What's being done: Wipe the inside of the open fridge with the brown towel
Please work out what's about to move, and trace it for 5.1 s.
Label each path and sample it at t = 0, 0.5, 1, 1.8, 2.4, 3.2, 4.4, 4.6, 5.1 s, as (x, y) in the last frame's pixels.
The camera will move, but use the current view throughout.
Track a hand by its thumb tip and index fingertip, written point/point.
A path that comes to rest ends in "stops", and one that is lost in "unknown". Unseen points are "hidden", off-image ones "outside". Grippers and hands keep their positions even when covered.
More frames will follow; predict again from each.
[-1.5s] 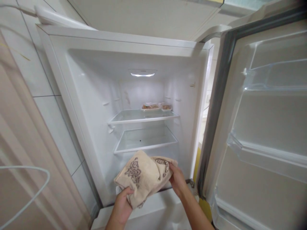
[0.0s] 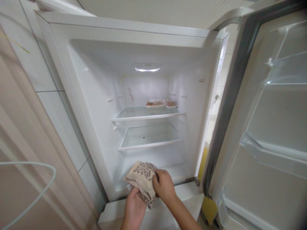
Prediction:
brown and beige patterned towel: (143, 180) (147, 176) (146, 183) (145, 182) (145, 184) (145, 180) (150, 154) (151, 153) (152, 159)
left hand: (142, 186)/(142, 174) (144, 176)/(142, 169) (126, 188)/(128, 183) (127, 182)/(127, 179) (126, 184)/(127, 182) (133, 180)/(131, 172) (118, 130)/(117, 128) (117, 131)/(116, 129) (118, 139)/(118, 141)
right hand: (152, 178)/(151, 171) (159, 168)/(156, 165) (176, 166)/(175, 163) (171, 154)/(170, 153) (170, 172)/(171, 172) (159, 165)/(155, 155) (184, 121)/(181, 120) (187, 120)/(185, 119) (183, 126)/(182, 127)

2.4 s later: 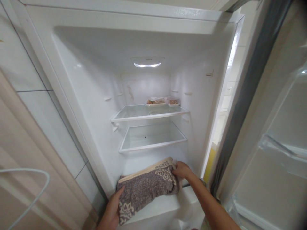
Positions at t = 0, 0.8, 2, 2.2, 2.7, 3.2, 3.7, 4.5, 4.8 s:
brown and beige patterned towel: (148, 187) (148, 184) (153, 158) (154, 157) (156, 162) (157, 166) (156, 166) (155, 162) (157, 179)
left hand: (128, 188)/(129, 185) (135, 184)/(132, 175) (117, 132)/(116, 130) (115, 134)/(115, 131) (117, 142)/(118, 144) (118, 146)/(119, 149) (120, 144)/(120, 140) (114, 137)/(114, 138) (139, 137)/(137, 141)
right hand: (174, 173)/(175, 174) (162, 166)/(158, 156) (189, 120)/(186, 119) (193, 119)/(190, 119) (188, 126)/(187, 127) (188, 127)/(185, 127) (189, 126)/(187, 125) (192, 127)/(191, 128) (176, 134)/(178, 134)

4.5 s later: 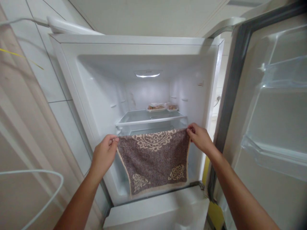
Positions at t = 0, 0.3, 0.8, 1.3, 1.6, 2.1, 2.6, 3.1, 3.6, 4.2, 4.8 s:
brown and beige patterned towel: (155, 161) (156, 174) (164, 185) (156, 176) (157, 168) (160, 181) (156, 171) (157, 184) (157, 187) (178, 168) (178, 167)
left hand: (120, 139)/(119, 140) (141, 139)/(139, 142) (163, 146)/(160, 143) (147, 141)/(146, 137) (142, 141)/(139, 137) (142, 143)/(141, 139) (142, 145)/(143, 142) (142, 196)/(148, 191) (138, 205)/(145, 197) (138, 196)/(140, 183) (137, 196)/(139, 183)
right hand: (188, 130)/(187, 131) (172, 136)/(174, 136) (159, 142)/(155, 146) (171, 145)/(170, 144) (168, 140)/(168, 138) (171, 140)/(171, 141) (164, 141)/(162, 140) (173, 186)/(167, 182) (156, 195)/(153, 180) (174, 163)/(172, 158) (172, 166)/(172, 162)

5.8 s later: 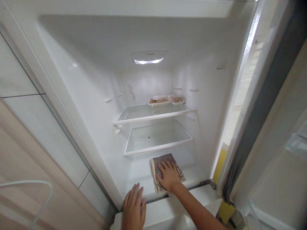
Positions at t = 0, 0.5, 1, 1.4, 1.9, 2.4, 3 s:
brown and beige patterned towel: (166, 171) (186, 166) (178, 166) (157, 177) (181, 167) (151, 172) (167, 174)
right hand: (157, 175)/(158, 165) (177, 165)/(178, 158) (168, 167)/(169, 160) (146, 184)/(146, 172) (172, 168)/(173, 161) (141, 178)/(142, 169) (157, 179)/(158, 169)

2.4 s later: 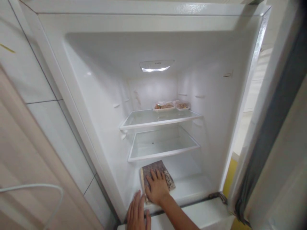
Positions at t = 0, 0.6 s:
brown and beige patterned towel: (156, 181) (173, 184)
right hand: (146, 187)/(146, 177) (162, 189)/(164, 178)

